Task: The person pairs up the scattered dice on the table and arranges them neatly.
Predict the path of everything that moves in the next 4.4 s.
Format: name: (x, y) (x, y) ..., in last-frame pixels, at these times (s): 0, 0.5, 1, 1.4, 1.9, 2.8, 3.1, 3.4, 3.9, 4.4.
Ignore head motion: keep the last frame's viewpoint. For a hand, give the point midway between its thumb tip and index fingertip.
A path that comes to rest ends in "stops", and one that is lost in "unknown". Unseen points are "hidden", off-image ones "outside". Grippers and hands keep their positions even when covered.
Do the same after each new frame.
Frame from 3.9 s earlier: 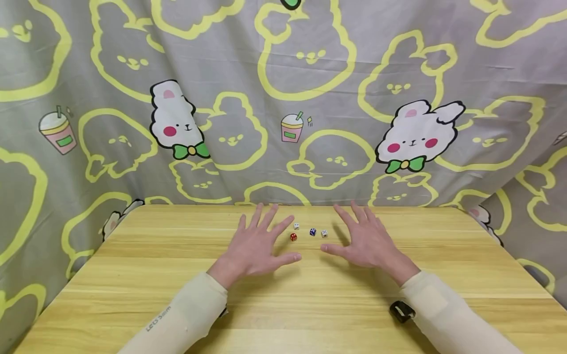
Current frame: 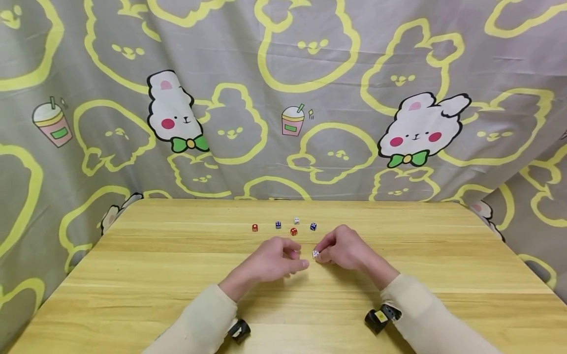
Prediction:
white die: (315, 254) (307, 264) (302, 274) (300, 277) (298, 281) stops
left hand: (306, 259) (302, 267) (303, 279) (298, 286) stops
right hand: (317, 259) (308, 269) (303, 280) (302, 283) (302, 288) (302, 289) (301, 289) (302, 288) (302, 289) (305, 284)

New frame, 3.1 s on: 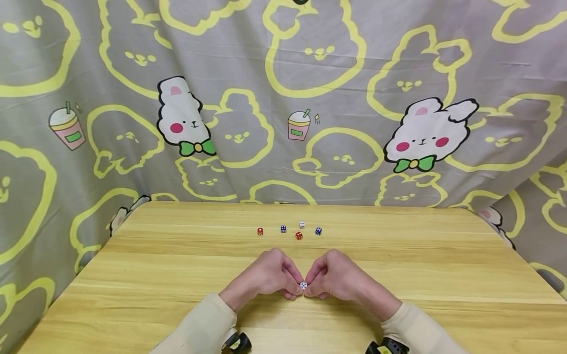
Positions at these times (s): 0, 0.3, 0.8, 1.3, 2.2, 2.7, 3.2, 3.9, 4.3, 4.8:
right hand: (306, 294) (307, 293) (307, 294) (310, 289) (314, 231) (308, 224) (304, 225) stops

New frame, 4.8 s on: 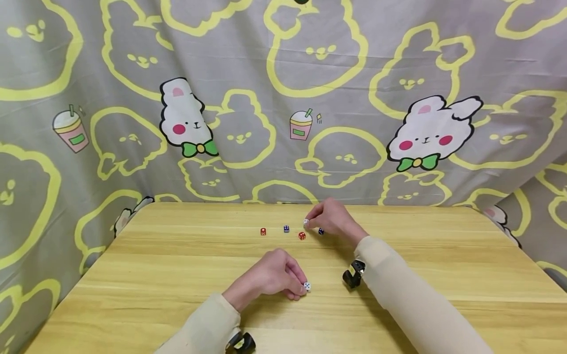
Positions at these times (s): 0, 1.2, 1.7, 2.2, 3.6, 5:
white die: (306, 222) (314, 229) (316, 240) (317, 250) (313, 285) (313, 286)
right hand: (306, 225) (314, 232) (317, 244) (318, 254) (316, 292) (315, 293)

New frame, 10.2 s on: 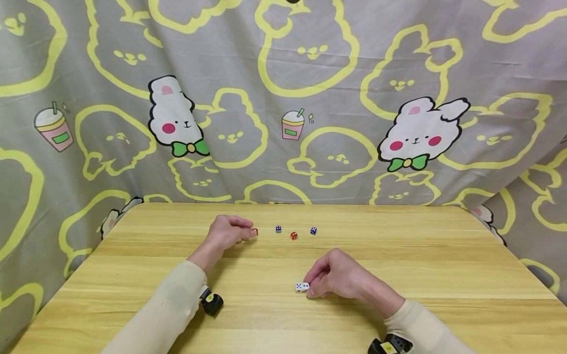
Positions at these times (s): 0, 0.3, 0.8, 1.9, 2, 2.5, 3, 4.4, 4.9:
red die: (255, 232) (255, 231) (255, 232) (255, 232) (258, 233) (267, 237) (275, 242) (297, 262) (297, 264)
left hand: (254, 231) (254, 235) (255, 236) (256, 237) (258, 238) (267, 242) (276, 247) (298, 268) (297, 271)

